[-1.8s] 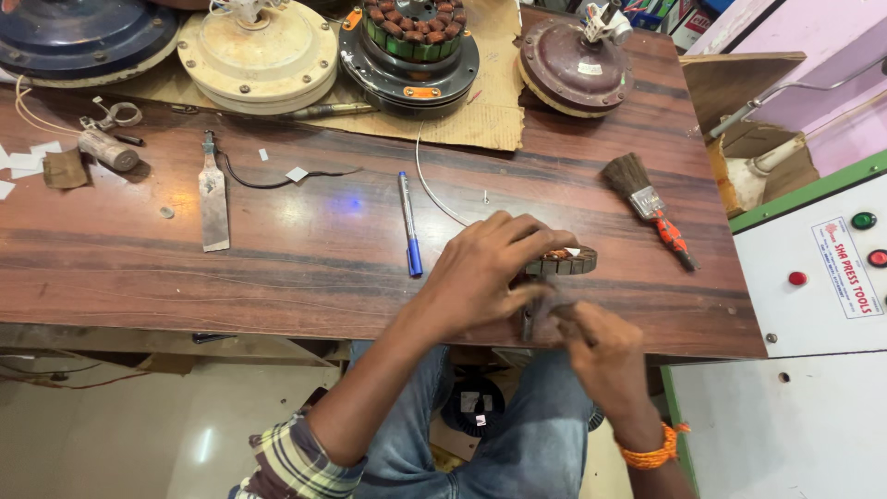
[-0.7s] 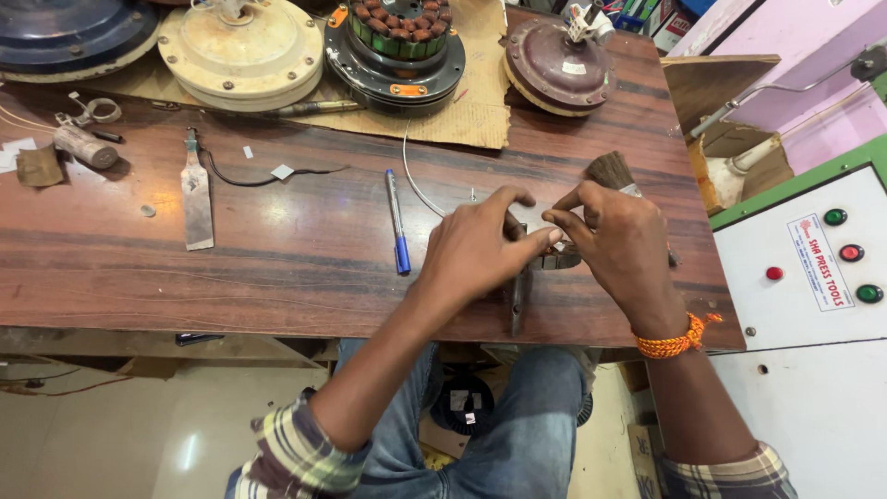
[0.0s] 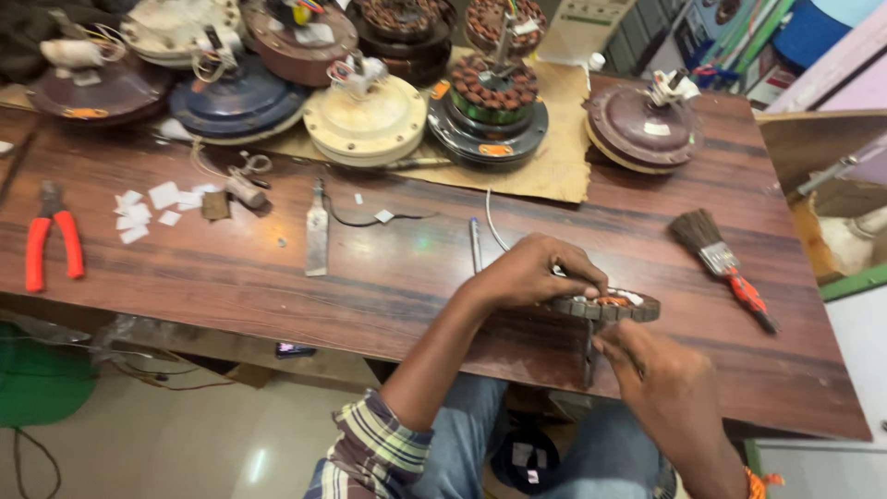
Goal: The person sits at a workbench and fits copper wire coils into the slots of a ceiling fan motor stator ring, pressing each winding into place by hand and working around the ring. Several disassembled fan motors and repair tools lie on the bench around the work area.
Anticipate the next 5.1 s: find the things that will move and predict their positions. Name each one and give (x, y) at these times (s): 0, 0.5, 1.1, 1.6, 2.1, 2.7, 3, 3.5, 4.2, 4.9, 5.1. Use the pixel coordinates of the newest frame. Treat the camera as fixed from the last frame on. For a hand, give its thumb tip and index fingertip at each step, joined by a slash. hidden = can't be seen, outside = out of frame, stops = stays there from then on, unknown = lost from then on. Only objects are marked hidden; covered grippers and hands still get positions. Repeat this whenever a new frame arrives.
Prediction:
left hand: (588, 296)/(604, 280) (581, 329)/(595, 286) (578, 324)/(591, 287) (609, 322)/(593, 277) (584, 297)/(594, 287) (582, 295)/(594, 279) (574, 296)/(586, 278) (588, 333)/(607, 285) (586, 322)/(601, 283) (612, 275)/(598, 278) (609, 286)/(607, 272)
right hand: (601, 343)/(611, 337) (601, 357)/(600, 350) (616, 306)/(629, 301) (601, 272)/(620, 265) (601, 318)/(611, 304) (601, 340)/(610, 335) (581, 344)/(591, 334) (601, 362)/(604, 356) (646, 293)/(654, 288) (616, 258)/(633, 252) (611, 259)/(631, 254)

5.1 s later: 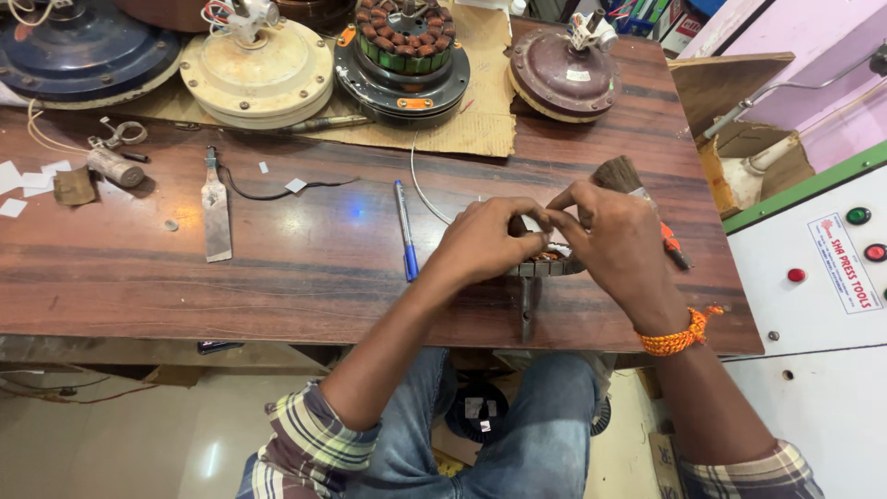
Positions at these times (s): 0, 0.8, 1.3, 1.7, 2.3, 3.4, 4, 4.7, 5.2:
fan stator ring with shaft and copper windings: (531, 262) (528, 261) (526, 256) (528, 261) (531, 264) (533, 258) (532, 264) (522, 259) (513, 255)
left hand: (544, 241)/(542, 227) (522, 253)/(535, 238) (528, 280)/(535, 233) (526, 279)/(532, 243) (534, 285)/(541, 247) (547, 239)/(540, 226) (522, 256)/(534, 240) (511, 278)/(527, 241) (507, 277)/(519, 233)
right hand: (544, 213)/(562, 206) (531, 282)/(543, 273) (525, 315)/(527, 307) (607, 311)/(619, 306) (575, 254)/(581, 252) (551, 203)/(565, 196) (540, 283)/(553, 275) (540, 299)/(541, 291) (558, 286)/(561, 278)

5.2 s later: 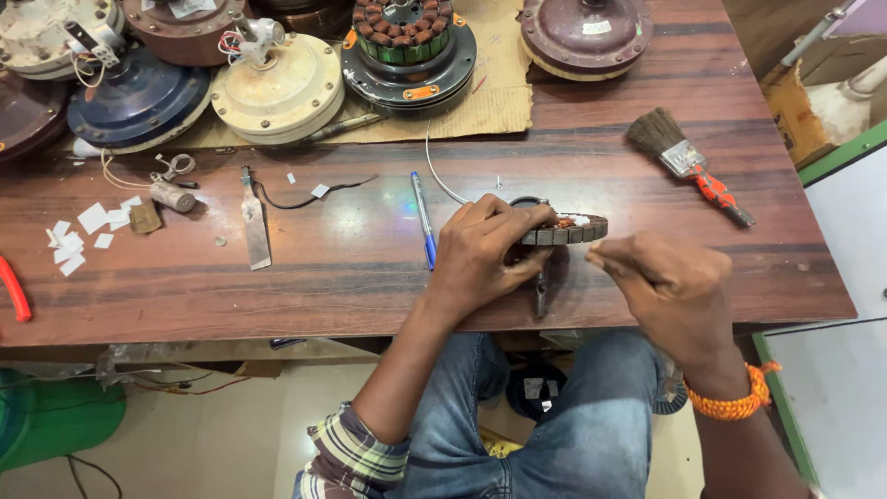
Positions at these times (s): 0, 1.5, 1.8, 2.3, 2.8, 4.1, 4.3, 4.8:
fan stator ring with shaft and copper windings: (547, 231) (560, 234) (561, 230) (559, 235) (559, 232) (566, 235) (566, 236) (566, 228)
left hand: (545, 256)/(551, 209) (547, 224)/(560, 211) (551, 221)/(563, 209) (559, 258)/(567, 215) (562, 255)/(570, 214) (563, 223)/(577, 207) (562, 222)/(575, 204) (568, 217)/(574, 203)
right hand: (599, 260)/(602, 251) (566, 260)/(570, 245) (573, 265)/(578, 258) (601, 285)/(600, 276) (614, 234)/(628, 226) (595, 246)/(602, 234) (578, 254)/(586, 244) (580, 279)/(574, 268)

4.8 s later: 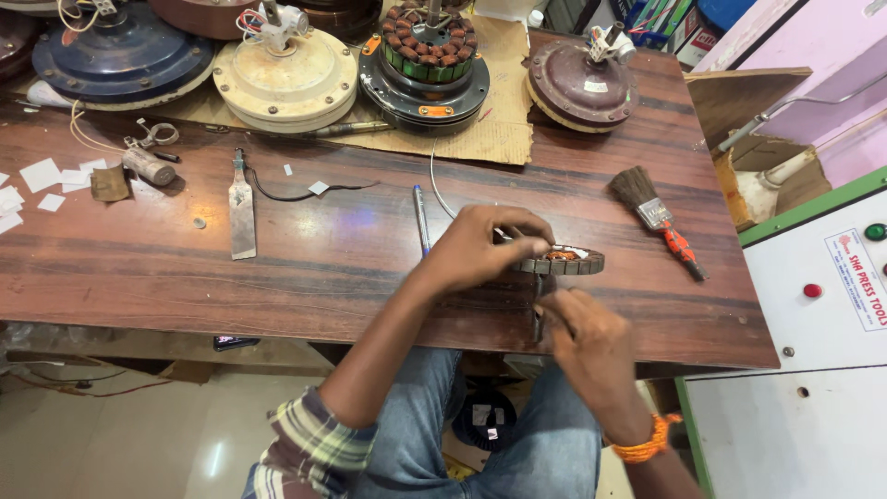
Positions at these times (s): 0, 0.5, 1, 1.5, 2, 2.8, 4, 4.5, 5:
left hand: (545, 250)/(551, 238) (539, 282)/(550, 246) (542, 279)/(551, 245) (552, 285)/(564, 256) (565, 233)/(566, 227) (548, 255)/(559, 240) (558, 286)/(562, 241) (572, 248)/(585, 240) (549, 253)/(561, 239)
right hand: (546, 310)/(543, 299) (608, 293)/(618, 287) (566, 231)/(570, 223) (566, 218)/(566, 210) (569, 216)/(584, 205) (567, 285)/(577, 276) (594, 240)/(602, 232) (572, 231)/(584, 226) (565, 283)/(578, 278)

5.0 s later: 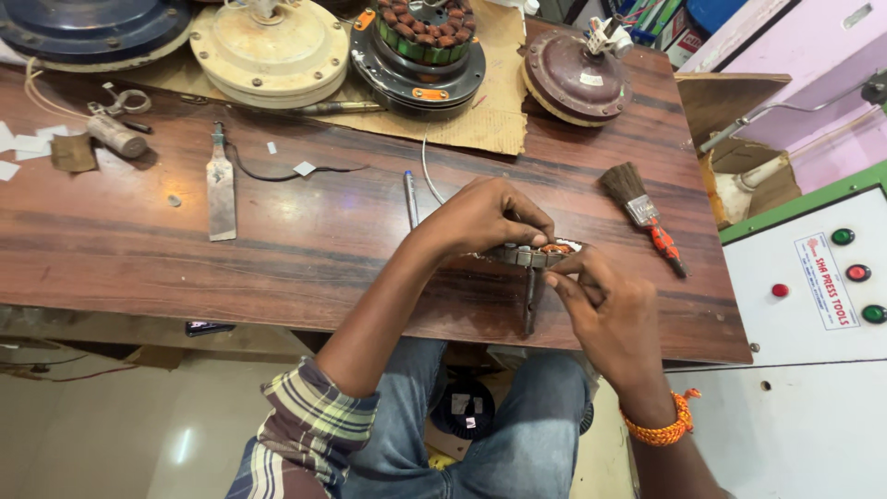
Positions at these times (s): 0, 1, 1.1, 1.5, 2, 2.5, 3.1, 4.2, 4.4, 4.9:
left hand: (535, 246)/(548, 232) (531, 277)/(542, 236) (534, 277)/(541, 235) (541, 281)/(544, 237) (558, 239)/(546, 212) (536, 249)/(548, 236) (531, 247)/(545, 231) (541, 281)/(556, 247) (554, 287)/(561, 246) (544, 250)/(552, 232)
right hand: (551, 277)/(563, 271) (591, 263)/(599, 259) (585, 253)/(592, 249) (593, 264)/(602, 259) (553, 213)/(570, 207) (552, 266)/(556, 252) (539, 277)/(542, 269) (587, 265)/(603, 262) (575, 233)/(587, 228) (557, 251)/(565, 244)

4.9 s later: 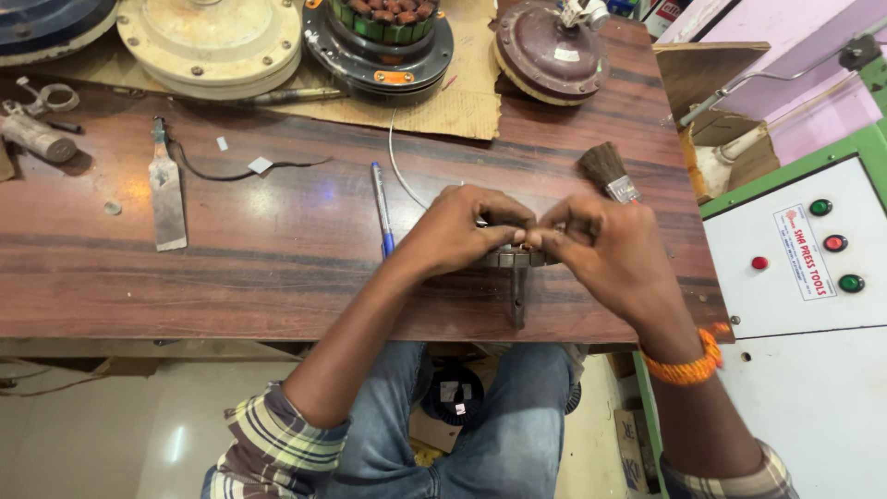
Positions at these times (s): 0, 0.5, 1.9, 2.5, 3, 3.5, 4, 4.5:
left hand: (526, 236)/(533, 217) (530, 257)/(527, 225) (516, 273)/(519, 231) (516, 274)/(522, 232) (517, 271)/(522, 231) (543, 230)/(516, 185) (518, 240)/(532, 224) (530, 276)/(536, 219)
right hand: (539, 237)/(546, 230) (520, 289)/(525, 285) (570, 240)/(583, 237) (567, 231)/(581, 227) (574, 225)/(589, 224) (532, 186)/(547, 179) (542, 256)/(551, 243) (531, 278)/(542, 277)

